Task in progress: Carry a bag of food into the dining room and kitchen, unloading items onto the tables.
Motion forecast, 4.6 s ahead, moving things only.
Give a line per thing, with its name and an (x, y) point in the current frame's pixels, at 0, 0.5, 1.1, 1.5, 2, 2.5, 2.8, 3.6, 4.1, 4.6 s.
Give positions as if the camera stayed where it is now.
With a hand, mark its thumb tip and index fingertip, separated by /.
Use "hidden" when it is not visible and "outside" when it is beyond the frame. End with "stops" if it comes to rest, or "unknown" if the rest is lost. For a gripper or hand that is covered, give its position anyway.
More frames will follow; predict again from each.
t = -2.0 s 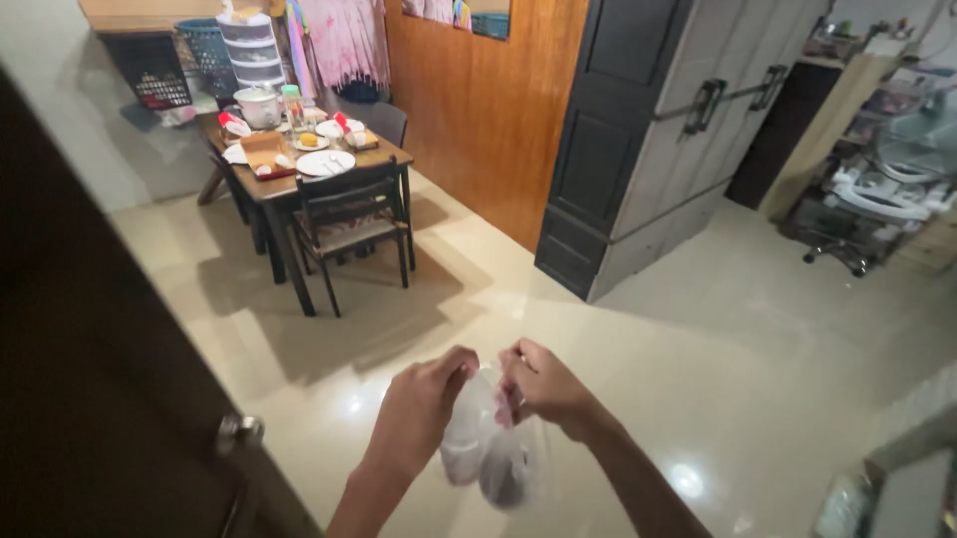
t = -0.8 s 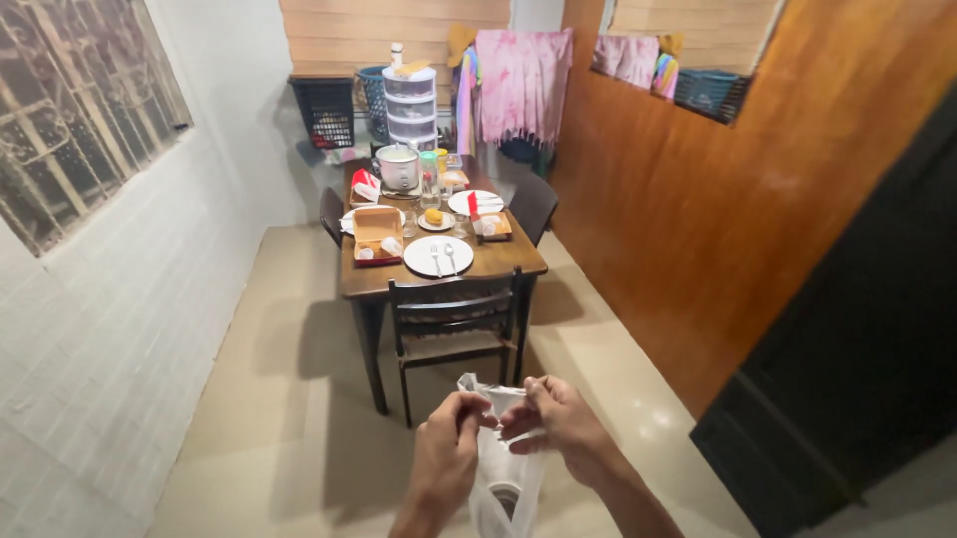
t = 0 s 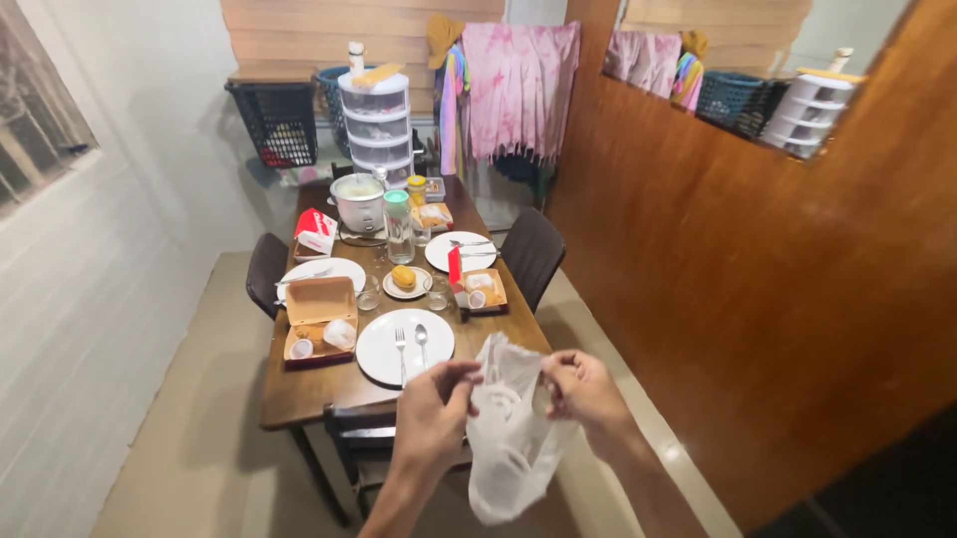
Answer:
clear plastic drink bag: (510, 430) (493, 341) (483, 337) (477, 338) (474, 339) (467, 375) (461, 389) (464, 398) (470, 384) (460, 337)
lidded drink cup: (501, 407) (489, 313) (483, 309) (475, 299) (475, 299) hidden hidden hidden (478, 347) (459, 294)
lidded drink cup: (505, 471) (494, 358) (478, 348) (458, 365) stops
left hand: (469, 381)/(478, 369) (463, 301)/(469, 293) (462, 300)/(467, 297) (457, 302)/(461, 300) (462, 293)/(455, 289) (483, 351)/(478, 354) (467, 377)/(464, 374) (468, 386)/(466, 383) (479, 357)/(473, 343) (463, 311)/(447, 297)
right hand: (545, 362)/(546, 371) (522, 293)/(521, 301) (510, 309)/(508, 313) (506, 311)/(503, 316) (501, 314)/(492, 325) (486, 374)/(486, 346) (468, 369)/(471, 345) (474, 379)/(470, 362) (472, 392)/(475, 387) (499, 330)/(488, 310)

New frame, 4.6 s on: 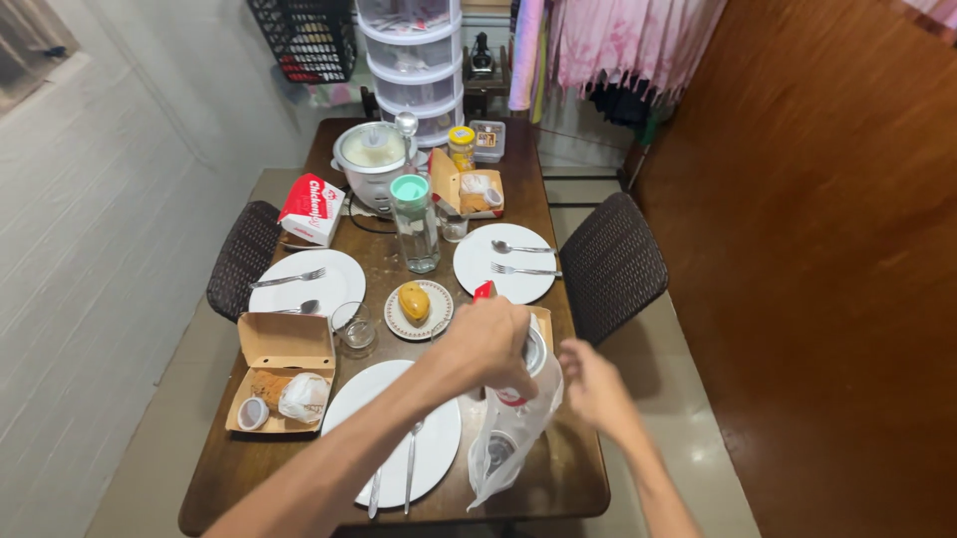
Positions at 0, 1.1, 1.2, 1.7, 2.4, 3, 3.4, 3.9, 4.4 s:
clear plastic drink bag: (513, 426) (529, 415) (529, 415) (529, 415) (529, 415) (529, 415) (544, 404) (520, 396) (504, 386)
lidded drink cup: (522, 363) (385, 323) (387, 325) (389, 328) (383, 324) (361, 309) stops
small drinking glass: hidden (438, 353) (438, 354) (443, 340) (444, 326) stops
left hand: (524, 396)/(500, 356) (393, 352)/(378, 321) (394, 353)/(381, 322) (400, 357)/(389, 326) (408, 348)/(397, 301) (554, 422)/(555, 424) (549, 450)/(547, 453) (517, 444)/(520, 428) (498, 438)/(508, 417)
right hand: (577, 380)/(565, 344) (444, 360)/(442, 345) (447, 362)/(445, 347) (453, 364)/(454, 349) (468, 331)/(466, 318) (600, 374)/(613, 365) (580, 432)/(592, 413) (550, 453)/(559, 431) (535, 457)/(538, 443)

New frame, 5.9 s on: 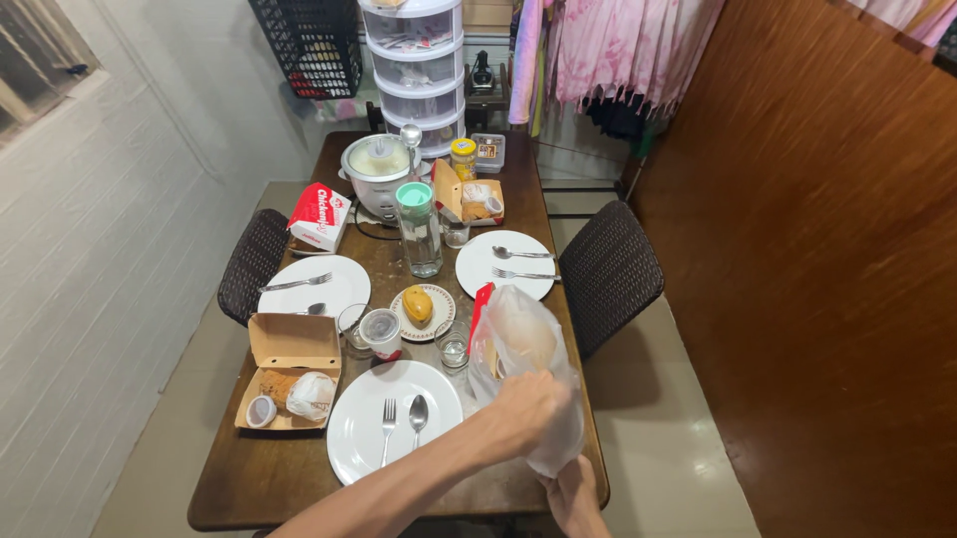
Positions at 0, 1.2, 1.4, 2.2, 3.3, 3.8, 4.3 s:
clear plastic drink bag: (523, 366) (526, 457) (538, 474) (434, 412) stops
lidded drink cup: (550, 426) (473, 416) (471, 421) (450, 370) (381, 244) (381, 246) (372, 241)
white dinner plate with cutlery: (505, 266) (505, 266) (505, 266) (505, 266) (505, 266) (461, 217) (461, 215)
left hand: (530, 434)/(540, 415) (468, 464)/(451, 416) (463, 468)/(451, 418) (449, 410)/(428, 371) (401, 255)/(363, 243) (400, 248)/(370, 246) (395, 236)/(364, 236)
right hand: (555, 445)/(544, 438) (590, 461)/(580, 462) (599, 472)/(585, 468) (557, 386)/(562, 375) (452, 284)/(437, 276) (413, 280)/(406, 299) (407, 284)/(399, 297)

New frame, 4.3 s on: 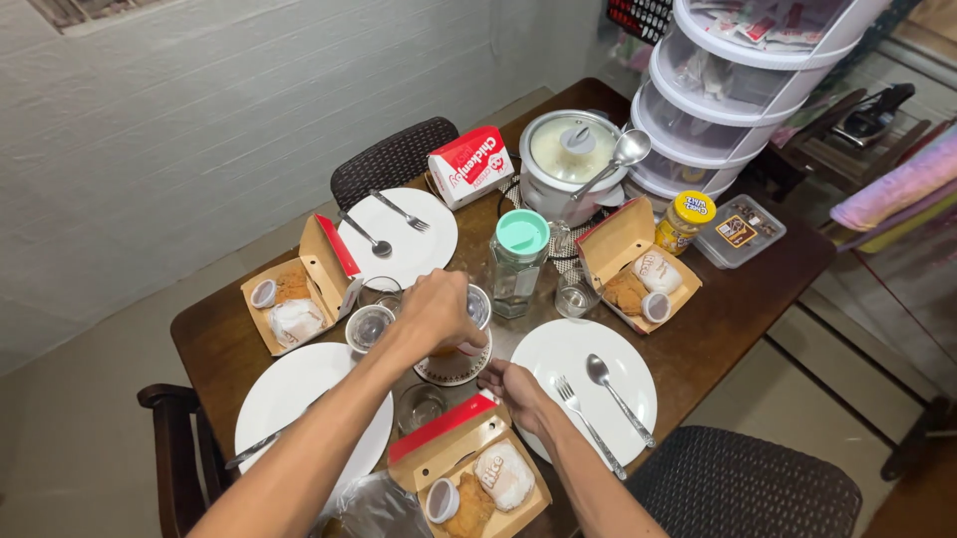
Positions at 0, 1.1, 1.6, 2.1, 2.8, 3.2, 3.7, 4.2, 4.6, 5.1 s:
clear plastic drink bag: (374, 508) (374, 508) (374, 508) (374, 508) outside outside outside outside outside outside
lidded drink cup: (471, 311) (488, 365) (490, 378) (495, 379) (432, 356) (432, 356) (432, 356) hidden hidden hidden
white dinner plate with cutlery: (583, 392) (583, 404) (583, 420) (563, 435) (563, 435) (563, 435) (563, 435) hidden hidden hidden
left hand: (479, 343)/(455, 307) (487, 400)/(474, 365) (489, 412)/(482, 367) (510, 413)/(484, 351) (246, 535)/outside outside outside outside outside outside
right hand: (494, 360)/(474, 364) (521, 372)/(508, 368) (520, 387)/(513, 373) (532, 386)/(527, 363) (337, 505)/(345, 516) (329, 535)/(337, 503) outside/(313, 478) outside outside outside

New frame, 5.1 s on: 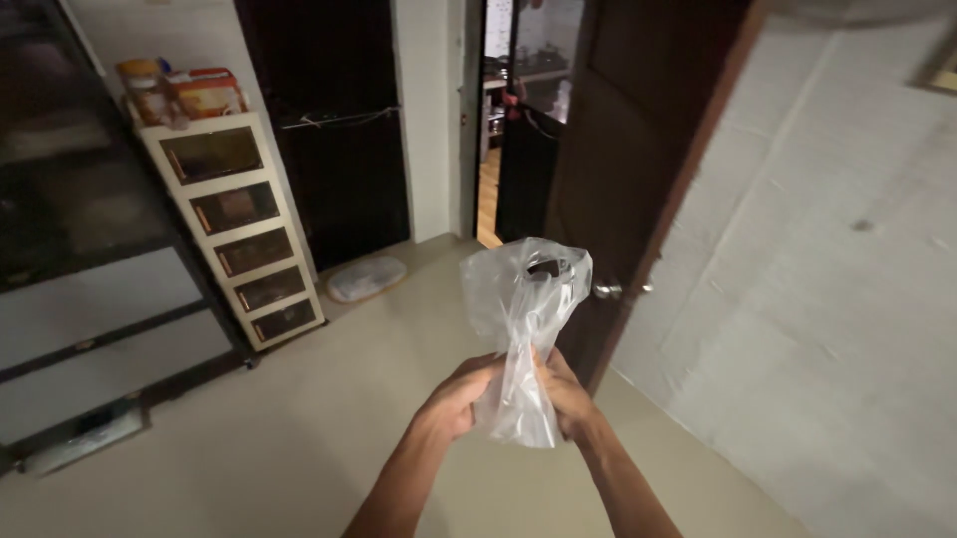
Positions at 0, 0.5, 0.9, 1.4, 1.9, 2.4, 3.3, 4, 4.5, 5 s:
clear plastic drink bag: (525, 336) (466, 240) (446, 199) (457, 162) (505, 172) (538, 161) (560, 138) (562, 144) (565, 133) (571, 114)
black-framed screen door: (535, 134) (535, 134) (535, 134) (535, 134) (535, 134) (535, 134) (619, 120) (652, 119) (659, 107) hidden
left hand: (515, 355)/(529, 360) (465, 248)/(447, 247) (437, 202)/(448, 203) (452, 169)/(458, 161) (486, 164)/(491, 159) (520, 125)/(535, 133) (544, 124)/(546, 109) (546, 122)/(547, 110) (553, 116)/(554, 102) (559, 105)/(559, 95)
right hand: (533, 348)/(523, 340) (492, 245)/(472, 258) (452, 219)/(453, 209) (473, 170)/(471, 166) (510, 162)/(507, 161) (554, 153)/(560, 154) (563, 121)/(578, 111) (574, 145)/(587, 133) (578, 131)/(587, 132) (608, 153)/(613, 154)

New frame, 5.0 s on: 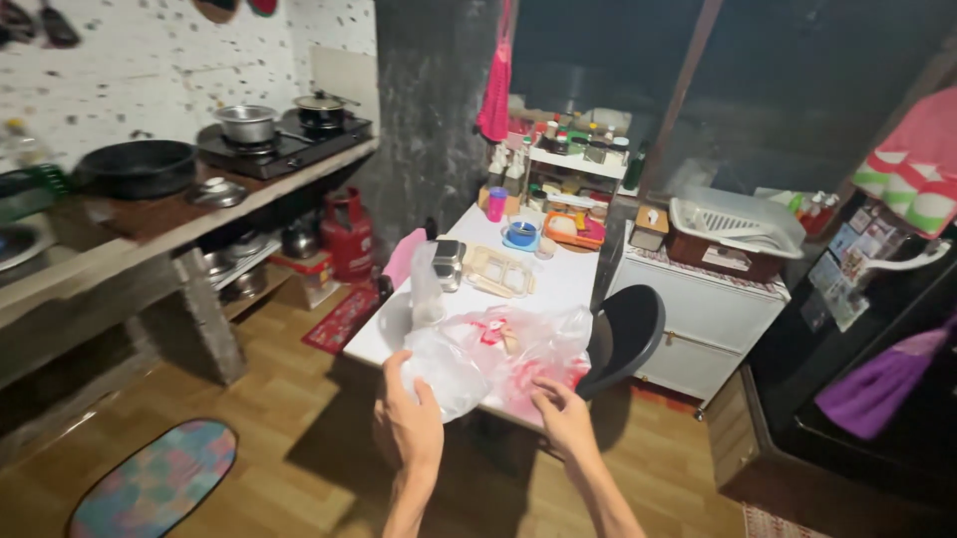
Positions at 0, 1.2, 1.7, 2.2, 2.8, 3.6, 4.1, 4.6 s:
clear plastic drink bag: (444, 374) (448, 478) (487, 451) hidden hidden hidden hidden hidden
large white plastic bag with red print: (516, 351) (530, 443) (514, 446) (512, 456) (504, 454) (596, 463) stops
clear plastic bag with two cups: (428, 288) (428, 288) (428, 288) (428, 288) (428, 288) (428, 288) (419, 372) (309, 375)
left hand: (419, 379)/(404, 353) (479, 475)/(481, 469) (506, 435)/(502, 429) (512, 482)/(510, 494) (465, 505)/(461, 488) (392, 396)/(383, 406) (422, 402)/(427, 394) (381, 382)/(378, 362)
right hand: (533, 395)/(533, 383) (570, 471)/(553, 416) (559, 458)/(526, 406) (520, 433)/(508, 378) (504, 426)/(501, 403) (466, 408)/(466, 421) (431, 390)/(422, 422) (397, 380)/(388, 397)

